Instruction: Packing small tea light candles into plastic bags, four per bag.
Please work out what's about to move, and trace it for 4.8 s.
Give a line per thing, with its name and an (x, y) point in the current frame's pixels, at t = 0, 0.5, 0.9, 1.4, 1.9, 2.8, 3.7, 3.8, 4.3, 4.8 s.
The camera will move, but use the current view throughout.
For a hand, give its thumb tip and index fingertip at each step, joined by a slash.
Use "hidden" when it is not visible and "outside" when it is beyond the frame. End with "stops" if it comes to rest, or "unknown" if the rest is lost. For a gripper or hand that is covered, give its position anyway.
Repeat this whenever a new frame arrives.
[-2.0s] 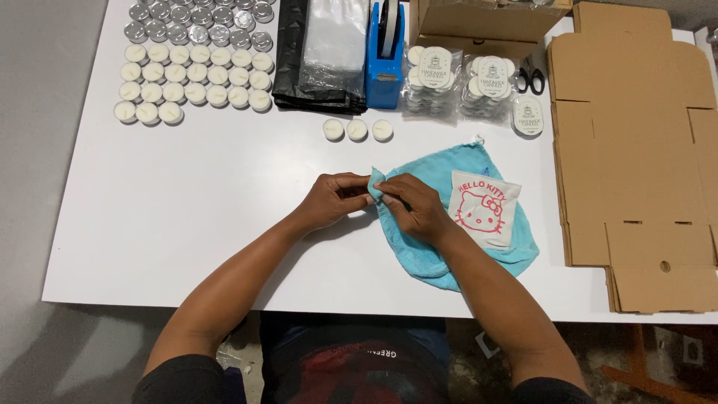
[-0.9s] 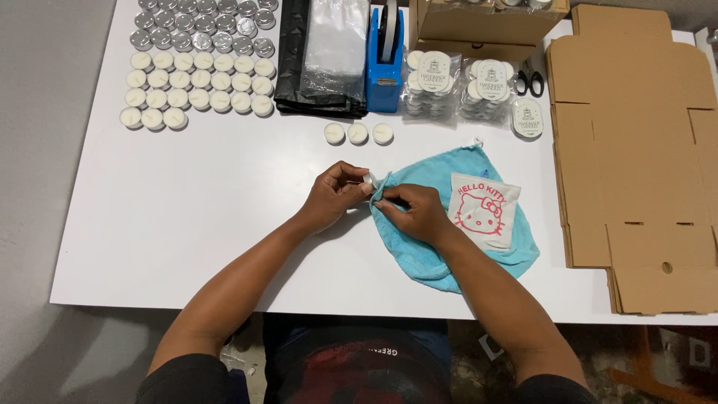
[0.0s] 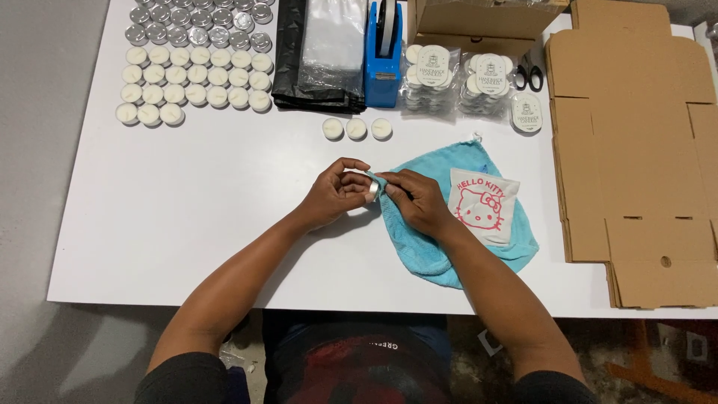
white tea light candle: (371, 191) (371, 184) (371, 185) (305, 128) (307, 127) hidden (309, 129) stops
blue Hello Kitty cloth: (460, 215) (457, 215) (460, 216) (472, 213) stops
small clear plastic bag: hidden hidden hidden hidden hidden hidden (326, 101) (324, 113) (295, 166) (310, 162)
left hand: (370, 200)/(368, 167) (368, 194)/(368, 171) (370, 201)/(370, 177) (306, 139)/(297, 111) (310, 134)/(301, 112) (325, 87)/(318, 63) (303, 97)/(310, 93) (296, 104)/(301, 103) (270, 167)/(270, 171) (288, 169)/(291, 169)
right hand: (388, 182)/(376, 174) (378, 196)/(378, 190) (385, 185)/(382, 180) (416, 169)/(413, 162) stops

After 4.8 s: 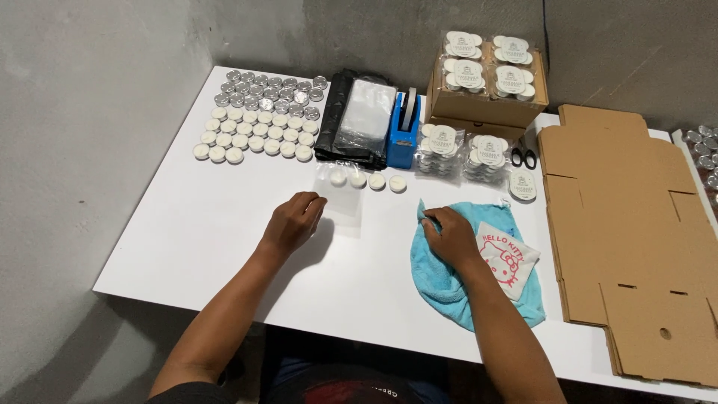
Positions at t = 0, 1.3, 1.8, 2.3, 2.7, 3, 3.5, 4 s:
small clear plastic bag: (338, 200) (361, 138) (317, 202) (327, 231) (338, 237) (341, 239) (339, 235) (330, 230)
left hand: (319, 203)/(322, 203) (353, 144)/(354, 138) (317, 219)/(322, 218) (355, 227)/(354, 218) (349, 222)/(351, 212) (347, 219)/(348, 210) (341, 208)/(340, 209) (331, 202)/(332, 197)
right hand: (425, 220)/(424, 213) (426, 219)/(425, 214) (426, 220)/(425, 215) (427, 221)/(426, 216) (426, 220)/(425, 216) (425, 220)/(425, 216) (428, 221)/(427, 217) (418, 203)/(423, 192)

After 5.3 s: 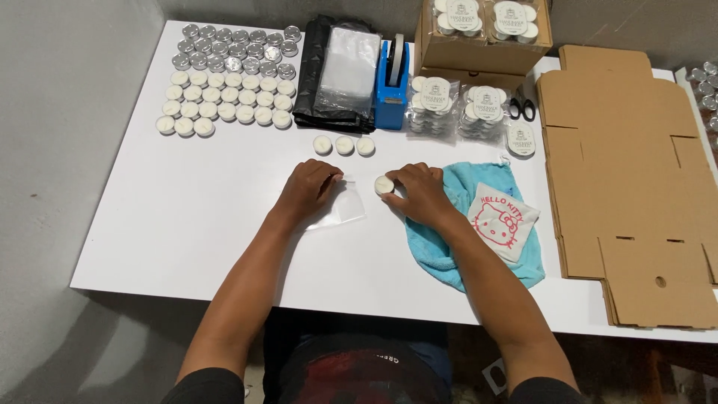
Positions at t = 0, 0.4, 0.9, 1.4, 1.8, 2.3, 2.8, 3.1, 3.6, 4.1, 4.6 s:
white tea light candle: (366, 146) (366, 146) (366, 146) (366, 146) (366, 146) (363, 146) (375, 169) (378, 176) (368, 187) (351, 190) (305, 179)
white tea light candle: (384, 185) (377, 189) (373, 197) (358, 207) (296, 193) stops
small clear plastic bag: (334, 205) (342, 209) (344, 209) (343, 208) (328, 207) (300, 200) (295, 197) (313, 201) (346, 209) (346, 210) (315, 203)
left hand: (344, 174)/(341, 176) (357, 181)/(354, 183) (356, 182)/(354, 182) (351, 180)/(350, 181) (333, 181)/(333, 181) (296, 168)/(299, 169) (291, 165)/(293, 166) (317, 172)/(315, 170) (352, 182)/(351, 180) (354, 185)/(353, 181) (317, 176)/(318, 172)
right hand: (386, 198)/(389, 178) (379, 200)/(379, 180) (378, 209)/(374, 189) (378, 209)/(372, 202) (387, 193)/(382, 191) (368, 161)/(372, 137) (382, 182)/(386, 161) (386, 191)/(389, 170) (374, 203)/(374, 182) (376, 204)/(367, 178) (395, 183)/(392, 174)

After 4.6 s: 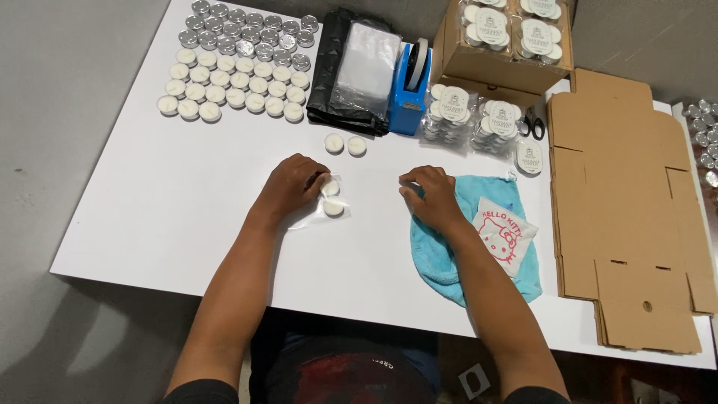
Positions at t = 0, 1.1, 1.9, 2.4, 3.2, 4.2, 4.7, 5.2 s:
white tea light candle: (334, 144) (334, 144) (334, 144) (334, 144) (333, 144) (377, 191) (372, 197) (367, 198)
white tea light candle: (357, 146) (362, 164) (365, 203) (376, 213) (376, 213) (376, 213) (376, 213) (372, 218)
white tea light candle: (330, 187) (330, 187) (330, 187) (330, 187) (330, 187) (330, 187) (330, 187) (365, 202)
white tea light candle: (333, 206) (333, 206) (347, 206) (356, 219) stops
small clear plastic bag: (323, 204) (308, 196) (340, 204) (334, 206) (287, 199) (345, 217) (347, 218) (356, 211)
left hand: (328, 177)/(328, 173) (311, 166)/(309, 164) (347, 175)/(346, 173) (343, 178)/(341, 175) (281, 163)/(280, 161) (353, 186)/(352, 183) (348, 192)/(344, 179) (365, 233)/(355, 188)
right hand: (404, 190)/(402, 181) (366, 176)/(371, 160) (376, 212)/(369, 187) (391, 193)/(384, 174) (337, 161)/(344, 133) (383, 202)/(381, 180) (388, 208)/(385, 190) (383, 215)/(380, 197)

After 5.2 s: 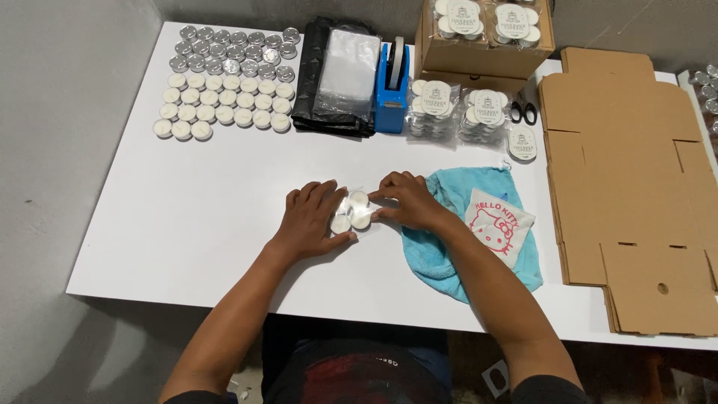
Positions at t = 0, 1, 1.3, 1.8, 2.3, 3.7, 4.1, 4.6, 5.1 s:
white tea light candle: (359, 201) (353, 207) (350, 208) (345, 207) (339, 205) (334, 222) stops
white tea light candle: (360, 220) (356, 227) (350, 229) (347, 227) (355, 226) (348, 237) stops
white tea light candle: (342, 205) (333, 206) (331, 209) (330, 211) (327, 214) (328, 252) stops
white tea light candle: (341, 223) (335, 225) (330, 228) (327, 230) (334, 232) (347, 255) stops
white oval printed label: (522, 143) (522, 143) (522, 143) (522, 143) (522, 143) (520, 139) (535, 135) (370, 149) (345, 188)
left hand: (356, 236)/(345, 192) (336, 240)/(330, 195) (341, 240)/(335, 197) (345, 241)/(338, 196) (336, 234)/(323, 201) (321, 187)/(330, 180) stops
right hand: (375, 216)/(372, 199) (369, 223)/(378, 210) (362, 226)/(376, 215) (358, 224)/(366, 215) (398, 188)/(398, 184) (525, 139)/(538, 139) (543, 138)/(557, 116) (378, 141)/(377, 125) (351, 171)/(348, 168)

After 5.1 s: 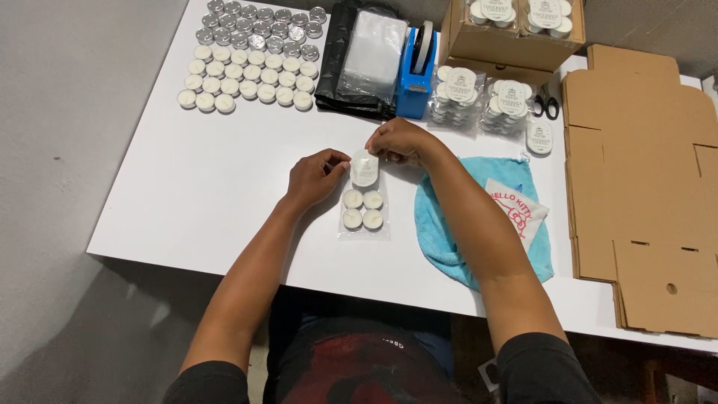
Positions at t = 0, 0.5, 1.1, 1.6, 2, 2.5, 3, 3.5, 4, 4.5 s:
white tea light candle: (372, 200) (372, 200) (372, 200) (372, 200) (372, 200) (388, 204) (388, 208) (387, 203) (386, 199) (385, 195)
white tea light candle: (352, 219) (352, 219) (352, 219) (352, 219) (352, 219) (356, 222) (356, 224) (358, 207) (361, 190) (363, 174)
white tea light candle: (372, 220) (372, 220) (372, 220) (372, 220) (372, 220) (380, 225) (381, 228) (382, 210) (383, 193) (383, 177)
small clear plastic bag: (365, 203) (363, 205) (364, 210) (361, 212) (360, 213) (363, 209) (363, 209) (376, 147) (373, 154) (372, 185)
white oval printed label: (365, 167) (364, 187) (364, 200) (361, 210) (360, 215) (363, 211) (363, 211) (376, 146) hidden hidden
left hand: (345, 163)/(347, 159) (345, 166)/(347, 164) (347, 168)/(348, 166) (348, 170)/(349, 167) (349, 171)/(350, 168) (345, 179)/(341, 175) (345, 186)/(345, 189) (349, 141)/(352, 140) (348, 148)/(348, 142) (347, 197)/(357, 194)
right hand: (372, 151)/(369, 148) (368, 168)/(363, 164) (372, 183)/(367, 178) (367, 190)/(366, 190) (367, 191)/(365, 193) (387, 192)/(389, 197) (390, 191)/(386, 193) (402, 142)/(401, 137) (399, 145)/(399, 146) (397, 193)/(394, 192)

